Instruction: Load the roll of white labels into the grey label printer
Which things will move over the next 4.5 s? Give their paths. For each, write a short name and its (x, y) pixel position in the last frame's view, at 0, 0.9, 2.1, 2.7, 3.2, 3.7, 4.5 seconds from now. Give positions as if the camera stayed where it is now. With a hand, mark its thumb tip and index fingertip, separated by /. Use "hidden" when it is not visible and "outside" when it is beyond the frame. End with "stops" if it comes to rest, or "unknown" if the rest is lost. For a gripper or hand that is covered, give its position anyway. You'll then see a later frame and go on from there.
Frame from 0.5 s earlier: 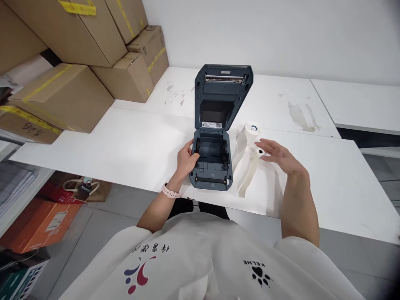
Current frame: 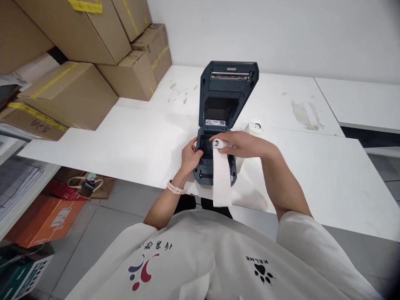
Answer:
grey label printer: (217, 130) (217, 130) hidden (217, 152) (216, 152) (217, 151) (220, 150)
small white label roll: (220, 145) (213, 151) (215, 154) stops
left hand: (201, 153)/(199, 137) (207, 151)/(200, 136) (205, 175)/(193, 157) (209, 164)/(198, 147) (208, 170)/(199, 155) (220, 187)/(218, 198) (191, 171)/(194, 155)
right hand: (221, 150)/(212, 143) (217, 177)/(206, 171) unknown

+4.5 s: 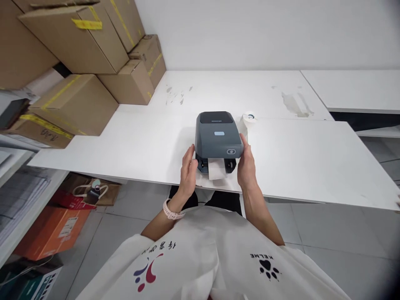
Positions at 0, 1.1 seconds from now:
grey label printer: (217, 140) (214, 124)
small white label roll: (216, 167) (213, 144)
left hand: (193, 158)/(194, 145) (202, 145)/(192, 125)
right hand: (248, 142)/(240, 131) (210, 144)/(205, 146)

